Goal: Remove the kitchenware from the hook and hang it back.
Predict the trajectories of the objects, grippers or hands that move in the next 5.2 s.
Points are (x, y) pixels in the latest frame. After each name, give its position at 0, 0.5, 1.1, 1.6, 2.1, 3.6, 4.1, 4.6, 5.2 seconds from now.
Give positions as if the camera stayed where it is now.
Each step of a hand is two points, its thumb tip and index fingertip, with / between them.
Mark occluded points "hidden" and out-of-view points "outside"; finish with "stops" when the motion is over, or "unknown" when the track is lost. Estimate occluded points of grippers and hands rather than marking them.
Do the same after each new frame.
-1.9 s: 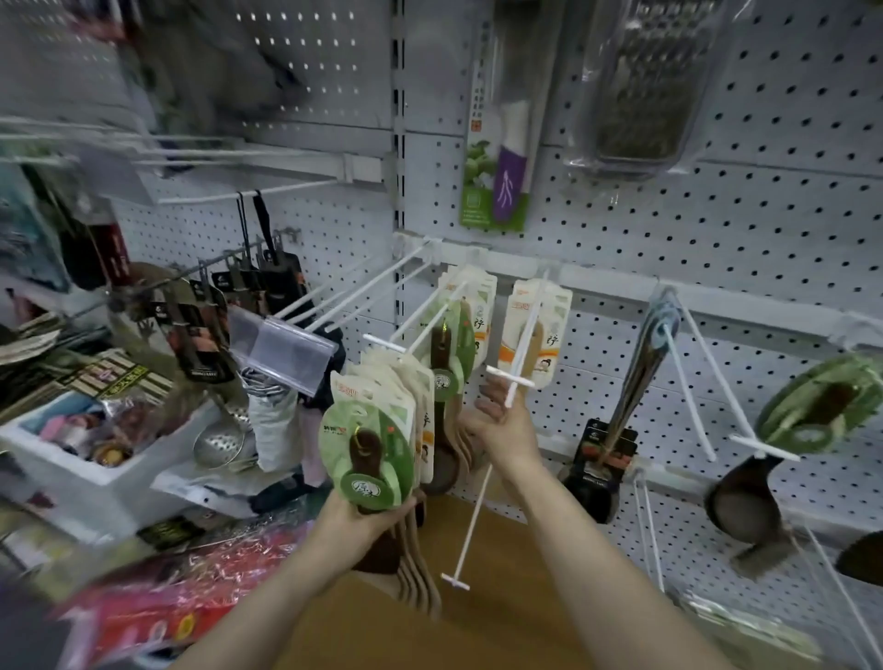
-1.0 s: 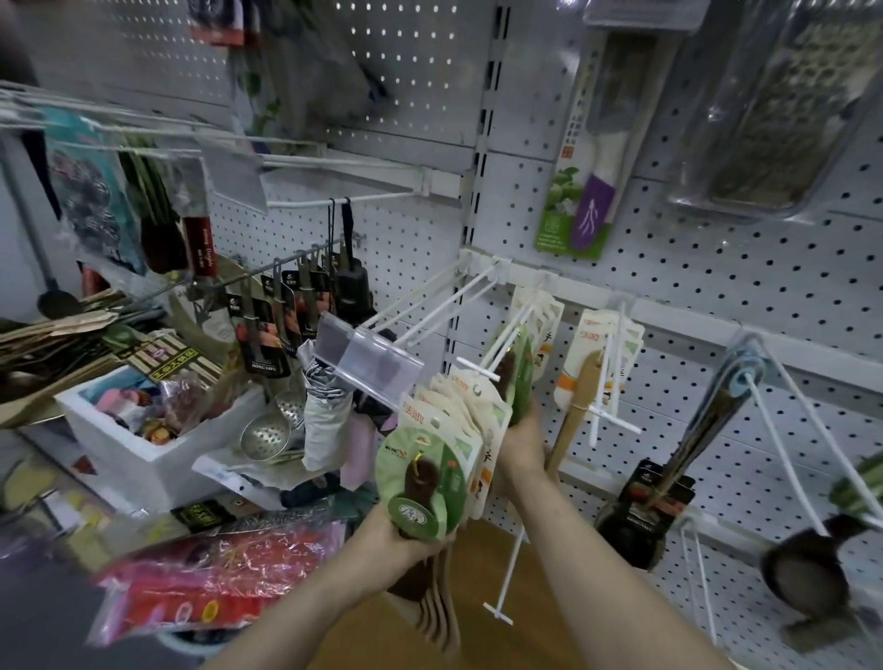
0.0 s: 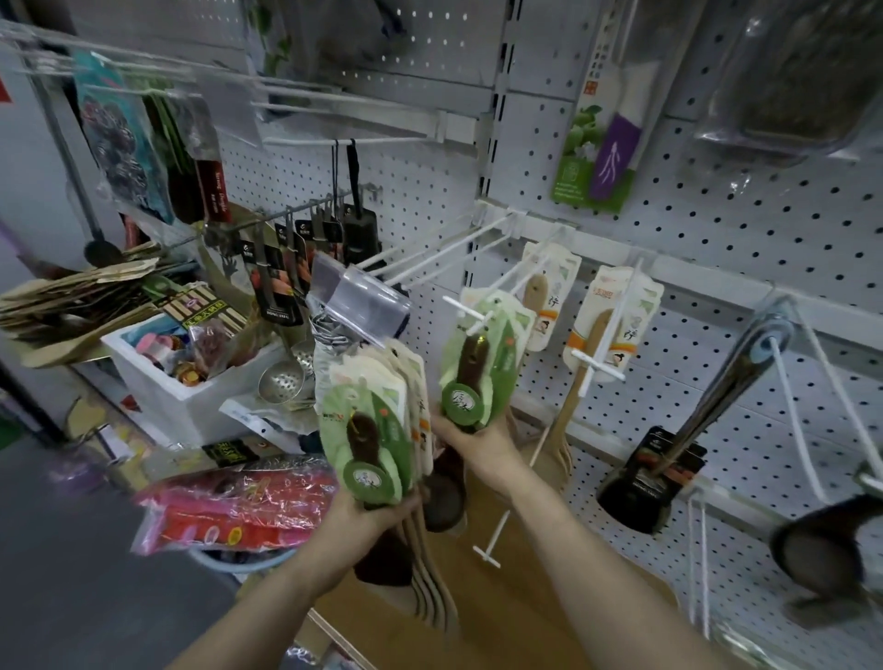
dark wooden spatula with green card: (371, 492) (334, 506) (46, 549) outside outside (14, 273) (93, 256) (126, 260) (123, 263)
dark wooden ladle with green card: (461, 417) (417, 466) (121, 517) outside outside (8, 234) (86, 218) (142, 256) (145, 264)
bunch of light wooden spatulas with white cards: (408, 490) (369, 532) (33, 604) outside outside outside (78, 241) (97, 239) (91, 244)
bunch of light wooden spatulas with white cards: (483, 407) (444, 451) (140, 507) outside outside (9, 248) (87, 231) (139, 267) (140, 273)
left hand: (423, 501)/(418, 473) (379, 510)/(377, 491) (56, 554)/(61, 518) outside outside (1, 239)/(15, 244) (74, 223)/(80, 227) (102, 241)/(99, 236) (90, 234)/(97, 230)
right hand: (428, 418)/(436, 418) (386, 457)/(386, 441) (72, 510)/(89, 479) outside outside outside/(1, 235) (72, 215)/(83, 221) (128, 254)/(147, 256) (133, 262)/(150, 260)

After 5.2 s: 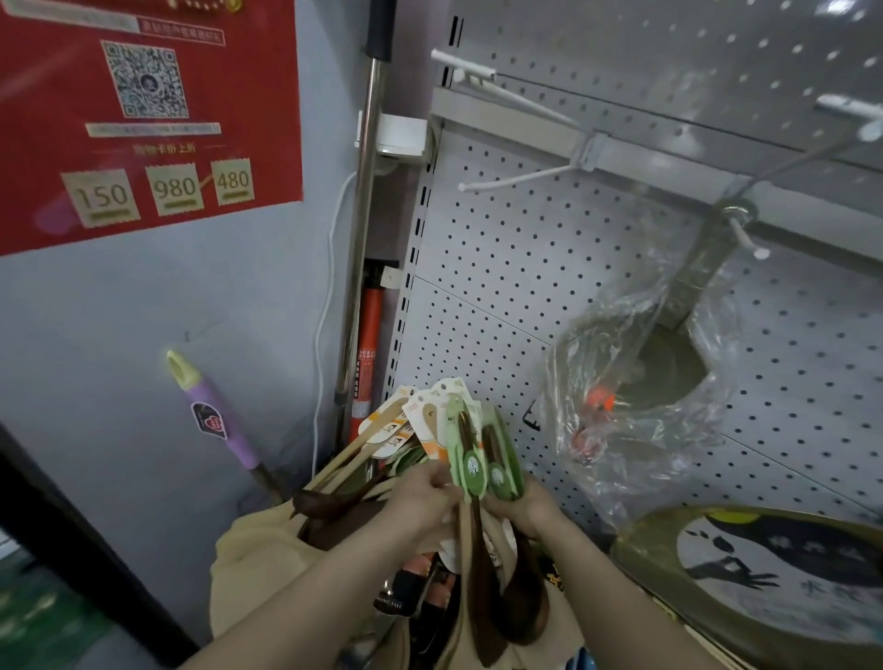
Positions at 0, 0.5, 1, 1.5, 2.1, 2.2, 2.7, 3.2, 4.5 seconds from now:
dark wooden spatula with green card: (475, 514) (480, 542) (502, 611) (498, 631) (498, 631) (498, 631) (498, 631) (498, 631) (499, 612)
dark wooden ladle with green card: (508, 514) (520, 536) (535, 603) (531, 582) outside outside hidden hidden (528, 601)
bunch of light wooden spatulas with white cards: (455, 504) (461, 535) (471, 586) (474, 607) stops
bunch of light wooden spatulas with white cards: (499, 532) (508, 558) (519, 615) hidden hidden hidden hidden hidden (511, 624)
left hand: (461, 488)/(459, 470) (432, 546)/(408, 480) (469, 574)/(492, 521) (461, 583)/(488, 523) (405, 608)/(433, 526) (402, 629)/(434, 543) outside/(521, 664) outside (503, 594)/(503, 546)
right hand: (480, 504)/(491, 489) (497, 500)/(524, 487) (527, 529)/(538, 515) (507, 552)/(509, 521) (461, 633)/(488, 579) (460, 656)/(494, 596) outside outside (527, 577)/(555, 545)

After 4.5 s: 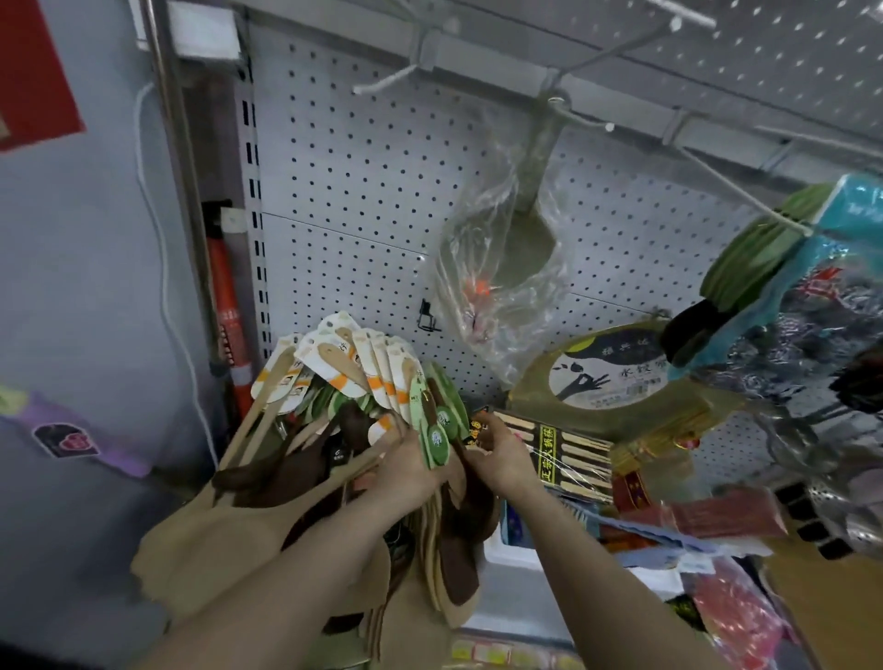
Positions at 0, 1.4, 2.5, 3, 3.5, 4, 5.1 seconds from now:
dark wooden spatula with green card: (444, 483) (437, 476) (380, 478) (354, 486) (331, 499) (334, 485) (323, 493)
dark wooden ladle with green card: (466, 463) (469, 449) (435, 469) (419, 479) (418, 481) (425, 475) (431, 498)
bunch of light wooden spatulas with white cards: (419, 497) (409, 476) (383, 483) (371, 487) (343, 490) (349, 480) (340, 478)
bunch of light wooden spatulas with white cards: (459, 483) (460, 459) (426, 478) (412, 488) (412, 507) (427, 499) (416, 501)
left hand: (450, 464)/(436, 432) (439, 431)/(424, 427) (402, 426)/(405, 441) (381, 473)/(382, 471) (328, 506)/(317, 481) (344, 493)/(335, 472) (372, 473)/(361, 488)
right hand: (462, 446)/(473, 415) (444, 436)/(441, 433) (406, 465)/(399, 452) (394, 471)/(394, 458) (390, 470)/(393, 463) (400, 464)/(402, 458) (385, 505)/(383, 504)

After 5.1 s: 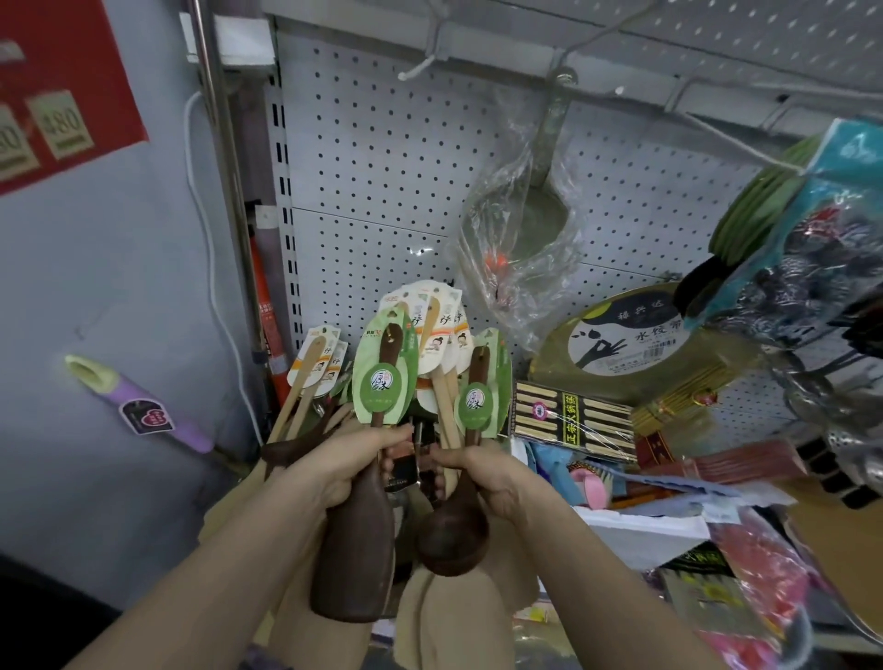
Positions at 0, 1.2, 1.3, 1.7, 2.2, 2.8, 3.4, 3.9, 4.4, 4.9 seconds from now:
dark wooden spatula with green card: (370, 456) outside outside outside outside outside outside outside outside outside
dark wooden ladle with green card: (469, 453) outside outside outside outside outside outside outside outside outside
bunch of light wooden spatulas with white cards: (379, 449) outside outside outside outside outside outside outside outside outside
bunch of light wooden spatulas with white cards: (455, 456) outside outside outside outside outside outside outside outside outside
left hand: (416, 429)/(408, 442) outside outside outside outside outside outside outside outside outside
right hand: (428, 460)/(426, 460) outside outside outside outside outside outside outside outside outside

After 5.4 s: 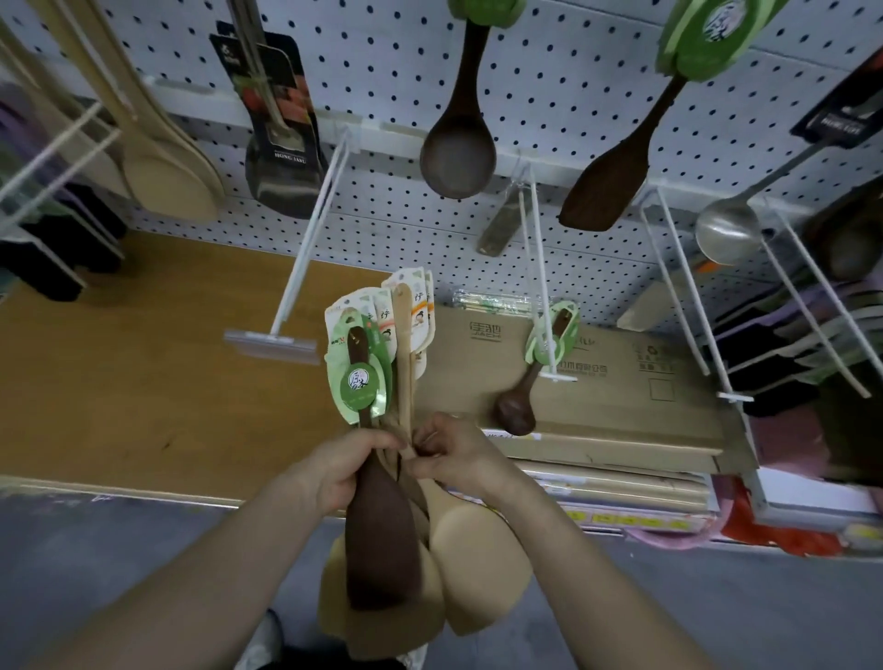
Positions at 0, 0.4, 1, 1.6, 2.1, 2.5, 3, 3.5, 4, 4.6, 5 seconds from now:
dark wooden spatula with green card: (370, 456) (283, 475) (102, 556) outside outside outside outside outside outside outside outside
bunch of light wooden spatulas with white cards: (385, 463) (320, 470) (181, 521) outside outside outside outside outside outside (68, 413) (61, 369)
bunch of light wooden spatulas with white cards: (411, 449) (351, 447) (207, 483) (34, 472) (98, 424) (91, 375) (61, 373) (30, 369) stops
left hand: (403, 453)/(415, 450) (331, 470)/(347, 457) (189, 520)/(215, 494) outside outside outside outside outside outside outside outside
right hand: (415, 472)/(416, 451) (350, 458)/(352, 452) (200, 477)/(225, 462) (17, 494)/(64, 465) (90, 453)/(105, 414) (115, 368)/(122, 360) (79, 357)/(71, 359) outside outside (28, 429)/(50, 431) (43, 356)/(56, 353)

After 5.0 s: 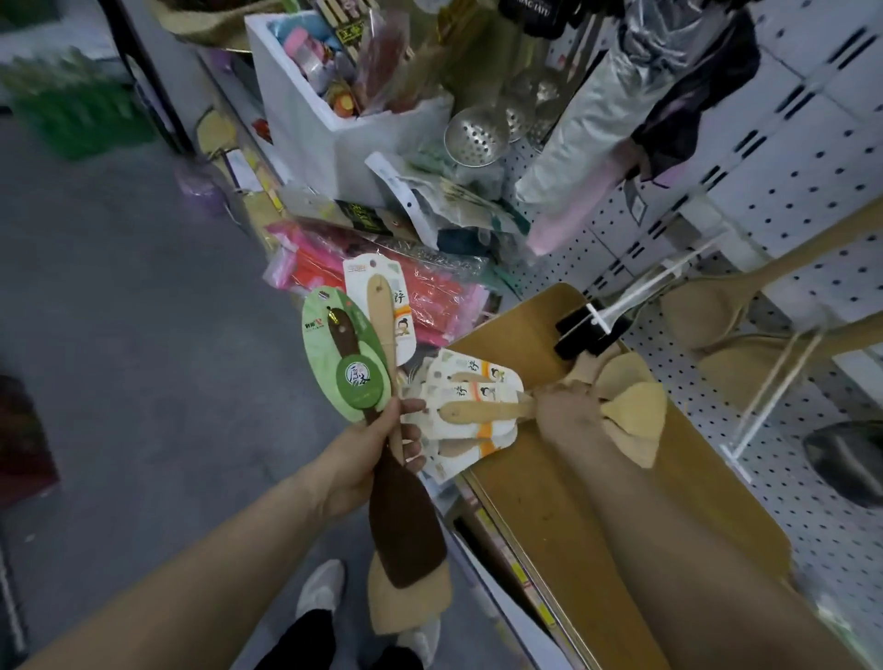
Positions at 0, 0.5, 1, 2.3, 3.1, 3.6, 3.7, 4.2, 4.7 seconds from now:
dark wooden spatula with green card: (379, 439) (428, 461) (406, 441) (609, 578) (704, 643) outside outside hidden hidden
light wooden spatula with white card: (396, 435) (443, 457) (557, 457) (540, 421) (540, 421) (540, 421) (540, 421) (540, 421) hidden
left hand: (402, 399)/(426, 410) (461, 430)/(484, 444) (429, 401)/(441, 424) (588, 599)/(589, 594) (606, 625)/(605, 613) (633, 594)/(635, 561) (607, 576)/(610, 537) (211, 353)/(216, 285) outside
right hand: (552, 404)/(541, 395) (477, 381)/(463, 401) (513, 418)/(517, 406) (582, 530)/(595, 501) (675, 651)/(645, 596) (663, 601)/(631, 551) (639, 579)/(611, 528) (297, 342)/(259, 288) (21, 128)/outside

